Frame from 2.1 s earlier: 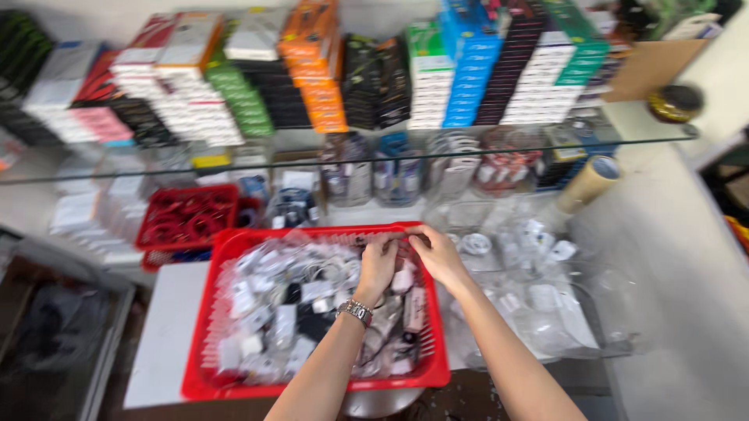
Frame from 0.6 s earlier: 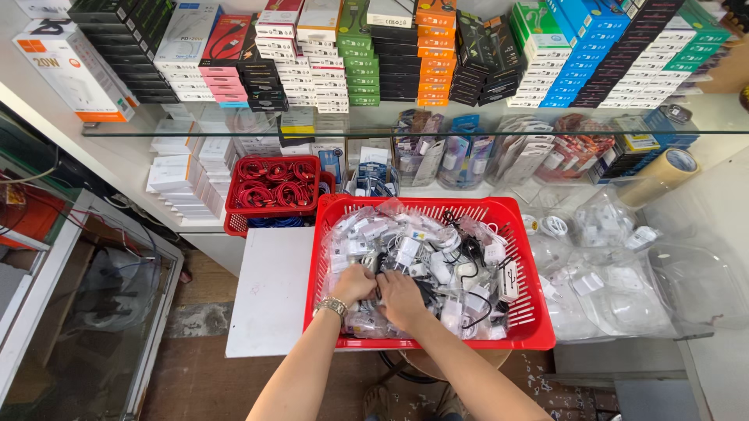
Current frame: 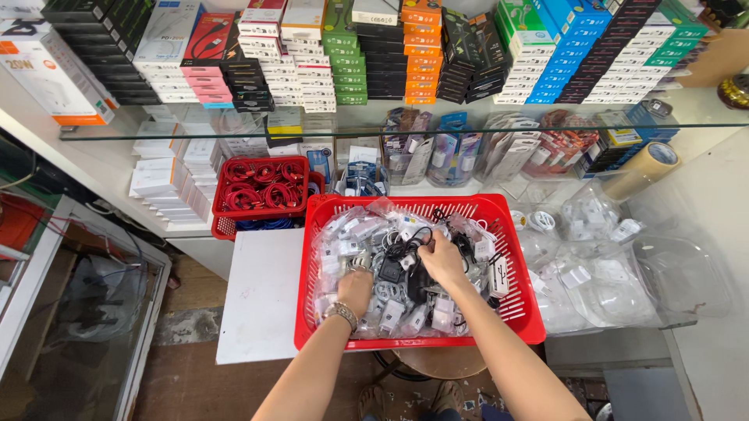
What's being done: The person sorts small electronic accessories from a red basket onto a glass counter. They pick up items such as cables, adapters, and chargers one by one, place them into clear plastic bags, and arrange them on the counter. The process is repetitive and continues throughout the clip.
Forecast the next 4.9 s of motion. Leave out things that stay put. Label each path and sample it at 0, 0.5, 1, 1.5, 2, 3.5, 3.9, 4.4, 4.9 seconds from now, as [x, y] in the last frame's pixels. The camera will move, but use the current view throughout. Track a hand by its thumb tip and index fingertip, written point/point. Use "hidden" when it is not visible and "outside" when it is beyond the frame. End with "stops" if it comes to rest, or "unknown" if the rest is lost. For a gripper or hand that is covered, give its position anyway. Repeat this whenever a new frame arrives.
coiled white cable: hidden hidden [410, 261] [408, 257] [452, 230] [516, 217] stops
left hand: [362, 288]/[366, 286] [365, 267]/[363, 262] [386, 293]/[370, 274] [367, 271]/[363, 277] [437, 223]/[437, 213] [485, 213]/[486, 211] [384, 232]/[386, 234] [380, 294]/[374, 288] [382, 274]/[382, 258]
right hand: [422, 247]/[429, 242] [394, 263]/[399, 245] [415, 263]/[418, 250] [417, 254]/[416, 251] [462, 229]/[453, 218] [503, 212]/[494, 213] [408, 257]/[399, 260] [391, 312]/[400, 310] [394, 279]/[398, 263]

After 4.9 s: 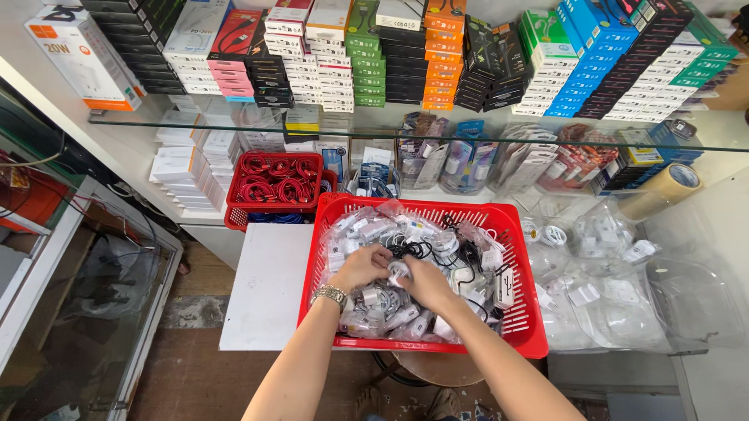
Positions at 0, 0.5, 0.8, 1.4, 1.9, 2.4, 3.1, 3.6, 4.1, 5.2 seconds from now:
coiled white cable: [399, 272] [406, 268] [412, 262] [551, 218] hidden hidden [531, 255] stops
black power adapter with cord: [395, 275] [395, 275] [395, 275] [395, 275] [395, 275] [395, 275] [375, 274] [385, 271] [418, 280] [466, 241]
left hand: [386, 275]/[387, 259] [379, 303]/[371, 287] [393, 254]/[389, 254] [534, 222]/[525, 209] [528, 234]/[533, 236] [497, 224]/[502, 226] [365, 235]/[362, 248] [379, 274]/[376, 275] [417, 214]/[429, 225] [417, 246]/[414, 242]
right hand: [398, 281]/[403, 265] [405, 273]/[413, 262] [413, 261]/[412, 255] [550, 225]/[546, 215] [523, 259]/[521, 257] [509, 221]/[506, 220] [390, 280]/[380, 264] [404, 284]/[403, 272] [431, 236]/[431, 216] [473, 220]/[464, 204]

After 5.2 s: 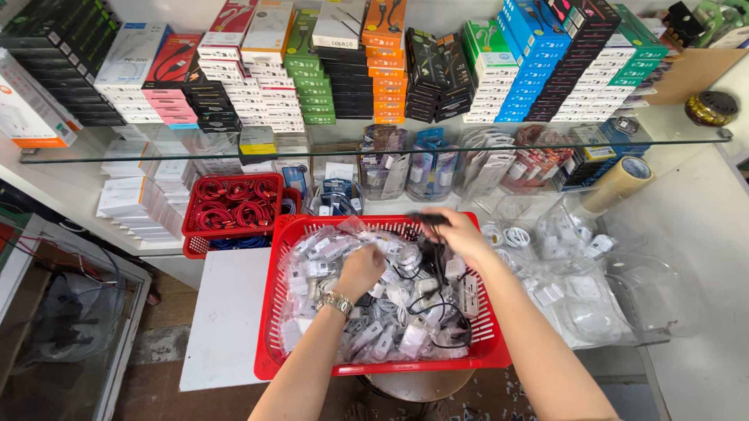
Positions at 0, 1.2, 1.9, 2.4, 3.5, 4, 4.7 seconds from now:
black power adapter with cord: [431, 251] [370, 238] [353, 230] [384, 217] [448, 232] [453, 239] [453, 239]
left hand: [382, 260]/[380, 256] [374, 200]/[386, 201] [344, 192]/[355, 179] [375, 201]/[355, 203] [366, 257]/[364, 252] [341, 299]/[343, 297] [348, 305]/[348, 296]
right hand: [435, 230]/[424, 214] [434, 281]/[433, 262] [419, 227]/[413, 226] [415, 232]/[407, 226] [449, 251]/[452, 220] [370, 302]/[362, 299] [379, 301]/[375, 289]

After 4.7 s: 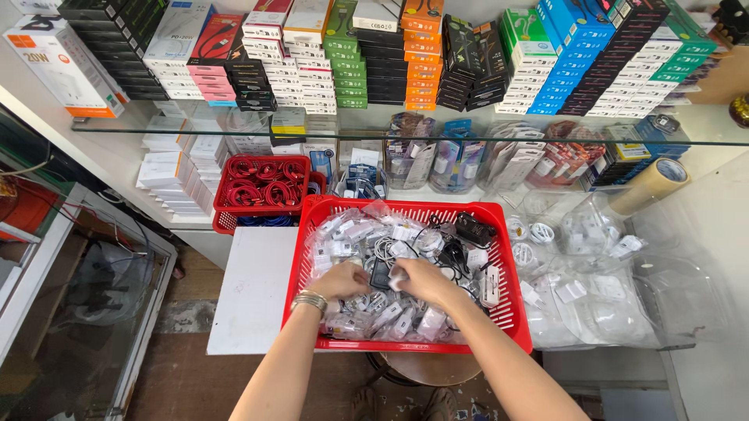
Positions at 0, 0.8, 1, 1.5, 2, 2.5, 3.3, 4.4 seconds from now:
coiled white cable: hidden hidden [371, 273] [383, 252] [455, 238] [517, 244] [517, 226] [517, 226]
bagged white charger with yellow label: hidden hidden [345, 242] [358, 231] [422, 229] [486, 228] [538, 203] [604, 223]
left hand: [367, 289]/[367, 281] [360, 295]/[358, 284] [356, 262]/[349, 250] [358, 249]/[354, 230] [408, 235]/[425, 217] [500, 247]/[495, 233] [540, 211]/[528, 201] [494, 202]/[499, 201]
right hand: [398, 286]/[394, 274] [377, 296]/[377, 274] [372, 276]/[377, 268] [388, 254]/[383, 245] [461, 241]/[449, 225] [527, 251]/[516, 243] [534, 215]/[528, 212] [508, 207]/[507, 194]

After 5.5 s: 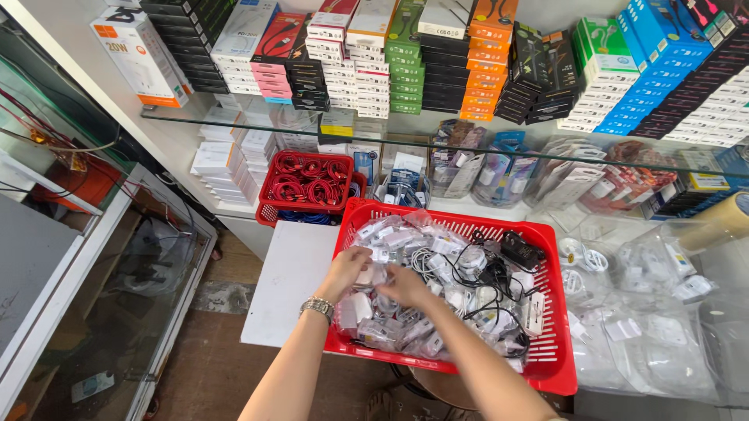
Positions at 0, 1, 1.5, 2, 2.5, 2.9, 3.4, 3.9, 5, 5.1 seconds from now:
bagged white charger: [372, 274] [449, 259] [449, 258] [471, 246] [625, 266] [662, 263] [641, 263] [657, 265] stops
bagged white charger: hidden [381, 230] [401, 225] [451, 235] [603, 254] [653, 256] hidden hidden hidden hidden
left hand: [368, 254]/[372, 252] [393, 249]/[389, 230] [400, 243]/[395, 248] [439, 247]/[445, 255] [601, 264]/[592, 246] [661, 280]/[665, 270] [669, 276]/[669, 270] [647, 260]/[650, 250] [395, 230]/[396, 224] [382, 230]/[383, 224]
right hand: [378, 290]/[382, 275] [449, 240]/[450, 239] [448, 251]/[443, 241] [472, 240]/[473, 225] [613, 263]/[618, 252] [660, 272]/[680, 257] [638, 272]/[653, 256] [649, 260]/[658, 245] [454, 252]/[455, 243] [441, 255]/[442, 246]

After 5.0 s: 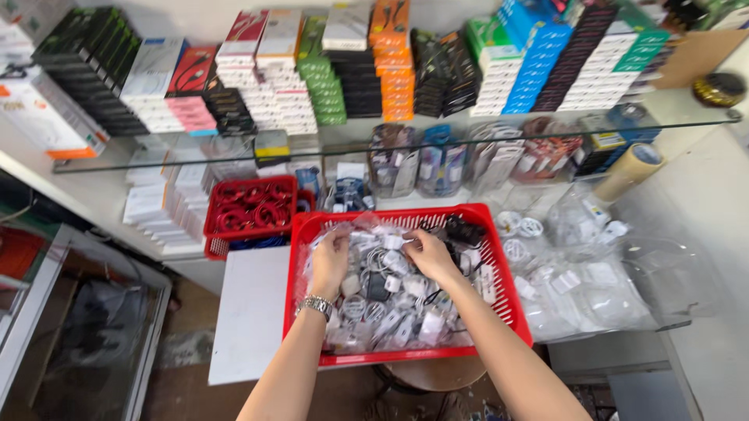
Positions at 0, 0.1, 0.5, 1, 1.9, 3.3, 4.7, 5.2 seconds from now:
small white plug adapter: [350, 284] [350, 284] [347, 283] [344, 281] [420, 223] [442, 229] stops
white rounded square case: hidden hidden hidden hidden [318, 290] [372, 268] [490, 237] [568, 232]
bagged white charger: hidden hidden [331, 264] [331, 264] [331, 264] [331, 264] [454, 232] [537, 228]
left hand: [345, 239]/[345, 233] [333, 242]/[333, 236] [315, 253]/[318, 248] [323, 272]/[324, 254] [322, 316]/[329, 310] [343, 301]/[320, 276] [477, 246]/[474, 231] [557, 237]/[550, 228]
right hand: [405, 247]/[405, 239] [395, 253]/[394, 244] [358, 295]/[348, 275] [352, 292]/[351, 271] [420, 230]/[432, 214] [377, 268]/[379, 259] [503, 247]/[497, 225] [585, 236]/[580, 226]

